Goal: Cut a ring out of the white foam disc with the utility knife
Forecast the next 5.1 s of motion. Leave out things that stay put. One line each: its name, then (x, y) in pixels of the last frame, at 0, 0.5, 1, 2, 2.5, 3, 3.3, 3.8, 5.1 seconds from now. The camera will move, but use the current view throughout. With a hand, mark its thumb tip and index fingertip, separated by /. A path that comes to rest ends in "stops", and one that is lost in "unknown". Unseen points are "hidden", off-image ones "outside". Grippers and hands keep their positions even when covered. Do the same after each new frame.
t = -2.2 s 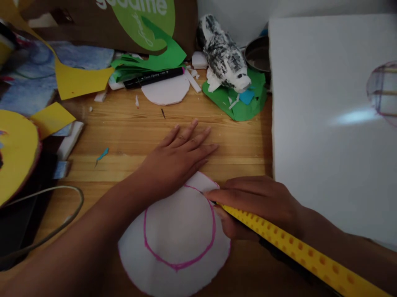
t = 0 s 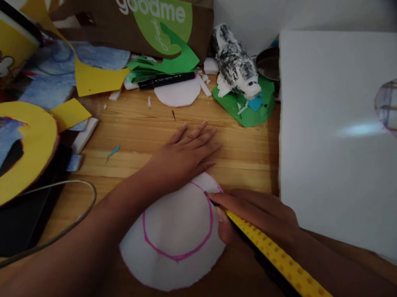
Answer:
yellow utility knife: (279, 260) (282, 244) (282, 245) (295, 241) (296, 241) (295, 239) (288, 251) (276, 249) (273, 260)
white foam disc with pink circle: (176, 227) (177, 219) (176, 219) (182, 218) (180, 218) (181, 217) hidden hidden hidden
right hand: (224, 208)/(213, 200) (218, 195)/(205, 184) (219, 197)/(209, 188) (219, 197)/(211, 187) (226, 200)/(215, 188) (224, 195)/(212, 189) (227, 202)/(215, 193) (229, 205)/(218, 195) (231, 216)/(219, 202)

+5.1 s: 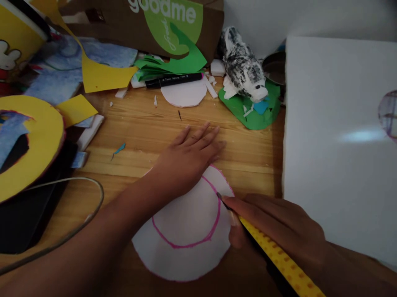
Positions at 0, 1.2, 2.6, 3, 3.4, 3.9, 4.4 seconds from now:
yellow utility knife: (282, 264) (287, 262) hidden hidden hidden (276, 229) (281, 228)
white foam disc with pink circle: hidden (185, 217) (177, 201) (176, 201) (177, 202) (176, 202) (179, 206)

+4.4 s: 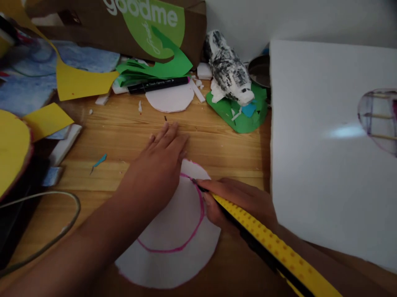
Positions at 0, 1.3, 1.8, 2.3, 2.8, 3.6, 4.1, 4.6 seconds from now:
yellow utility knife: (272, 244) (271, 270) (271, 270) (283, 258) (272, 260) (277, 266) (280, 261) (283, 256)
right hand: (208, 194)/(196, 185) (212, 204)/(202, 194) (217, 212)/(203, 198) (214, 201)/(204, 191) (216, 207)/(205, 195) (223, 214)/(212, 206) unknown

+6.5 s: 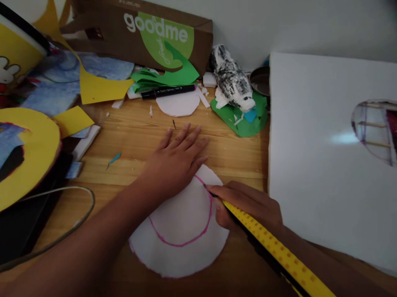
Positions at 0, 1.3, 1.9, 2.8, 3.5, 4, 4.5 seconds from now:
yellow utility knife: (272, 247) (275, 246) (270, 247) (272, 251) (273, 251) (276, 238) (282, 247)
left hand: (205, 158)/(208, 139) (209, 165)/(212, 144) (208, 165)/(212, 144) (199, 161)/(207, 143) unknown

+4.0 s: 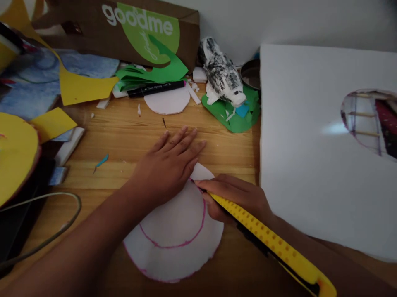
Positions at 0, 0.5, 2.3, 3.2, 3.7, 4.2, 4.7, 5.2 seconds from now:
yellow utility knife: (267, 237) (272, 245) (276, 240) (272, 240) (282, 250) (281, 247) (281, 244) hidden
white foam disc with pink circle: (172, 217) (173, 217) (176, 208) (178, 209) (179, 208) (179, 207) (179, 206) (177, 204)
right hand: (210, 195)/(198, 188) (214, 204)/(204, 195) (216, 192)/(204, 183) (215, 193)/(203, 185) (219, 202)/(209, 195) unknown

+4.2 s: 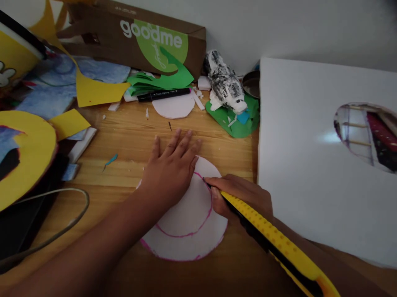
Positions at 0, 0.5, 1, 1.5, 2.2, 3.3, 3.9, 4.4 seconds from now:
yellow utility knife: (277, 241) (277, 238) hidden hidden (270, 233) (266, 219) (270, 227) (266, 230)
white foam disc with pink circle: (182, 205) (182, 205) (180, 202) (180, 202) (182, 203) (175, 201) (174, 202) (176, 208)
left hand: (196, 159)/(200, 141) (186, 158)/(193, 138) (202, 162)/(211, 150) (201, 161)/(211, 149) (196, 160)/(204, 145) (193, 155)/(195, 138) (188, 149)/(187, 147) (196, 160)/(179, 151)

